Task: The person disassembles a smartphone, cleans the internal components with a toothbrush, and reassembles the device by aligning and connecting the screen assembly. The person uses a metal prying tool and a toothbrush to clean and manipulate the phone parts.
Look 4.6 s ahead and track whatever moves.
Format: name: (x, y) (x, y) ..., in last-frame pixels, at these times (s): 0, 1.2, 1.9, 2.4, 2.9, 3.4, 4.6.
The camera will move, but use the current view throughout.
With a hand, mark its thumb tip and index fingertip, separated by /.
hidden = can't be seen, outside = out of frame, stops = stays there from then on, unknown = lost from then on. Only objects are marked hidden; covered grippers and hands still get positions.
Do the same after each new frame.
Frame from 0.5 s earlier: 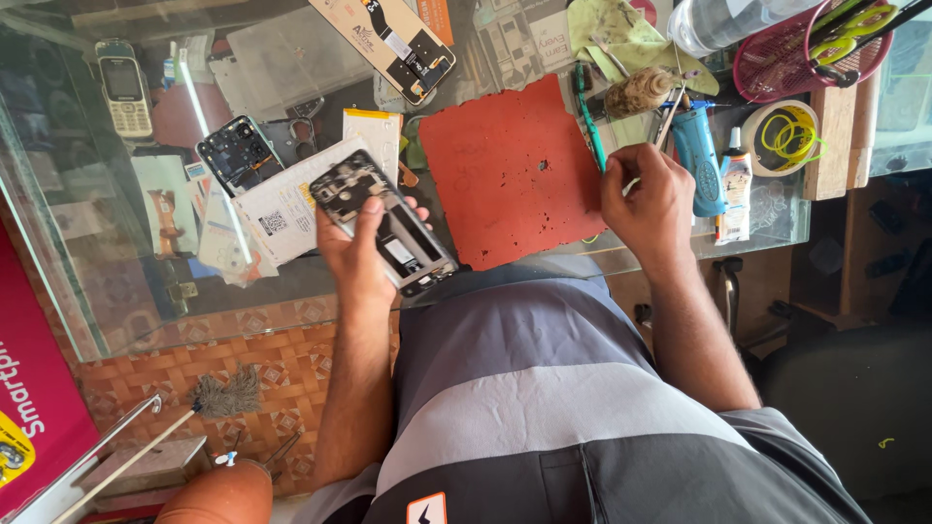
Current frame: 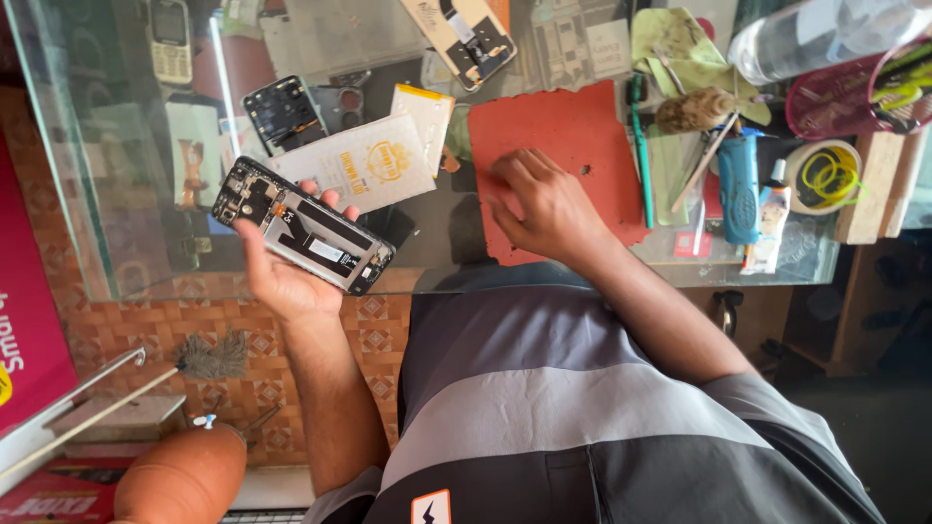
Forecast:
black smartphone with open back: (303, 227) (492, 170) (520, 177) (534, 192) (578, 222) (581, 222) (526, 203)
white phone battery with yellow edge: (421, 124) (546, 190) (527, 206) (536, 216) (568, 249) (570, 249) hidden
left hand: (238, 224)/(273, 184) (427, 163)/(502, 111) (542, 190)/(552, 138) (552, 191)/(570, 154) (584, 243)/(592, 203) (591, 245)/(595, 195) (521, 189)/(514, 166)
right hand: (488, 200)/(498, 172) (550, 227)/(545, 173) (538, 267)/(536, 223) (546, 268)/(548, 238) (609, 228)/(623, 200) (605, 219)/(617, 202) (571, 255)/(569, 232)

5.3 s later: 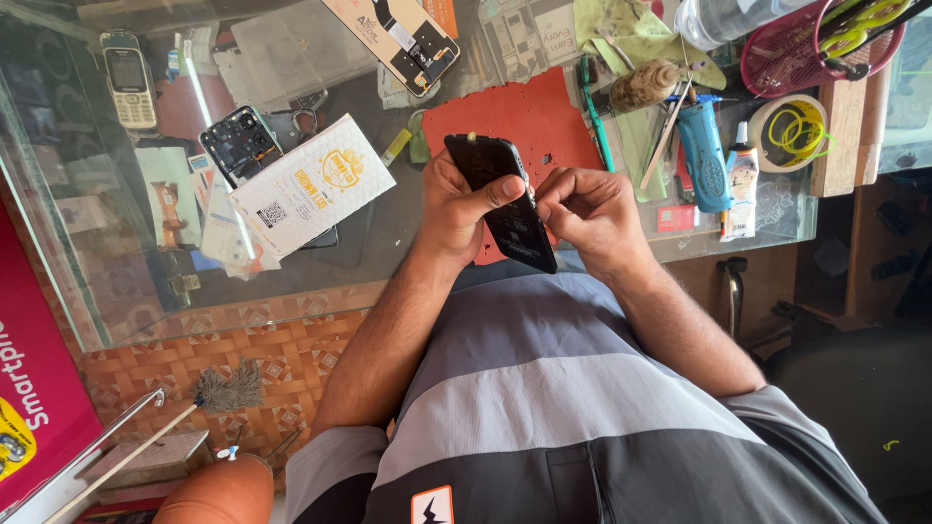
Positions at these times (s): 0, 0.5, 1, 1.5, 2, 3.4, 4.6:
black smartphone with open back: (504, 202) (505, 200) (502, 199) (505, 198) (506, 197) (504, 194) (502, 154)
left hand: (519, 184)/(504, 163) (522, 179)/(512, 159) (520, 177)/(508, 157) (524, 170)/(511, 149) (523, 167)/(512, 149) (524, 165)/(509, 145) (497, 114)/(492, 105)
right hand: (542, 209)/(546, 214) (545, 205)/(550, 212) (542, 205)/(547, 212) (545, 201)/(554, 210) (547, 199)/(556, 208) (547, 199)/(555, 208) (529, 170)/(525, 147)

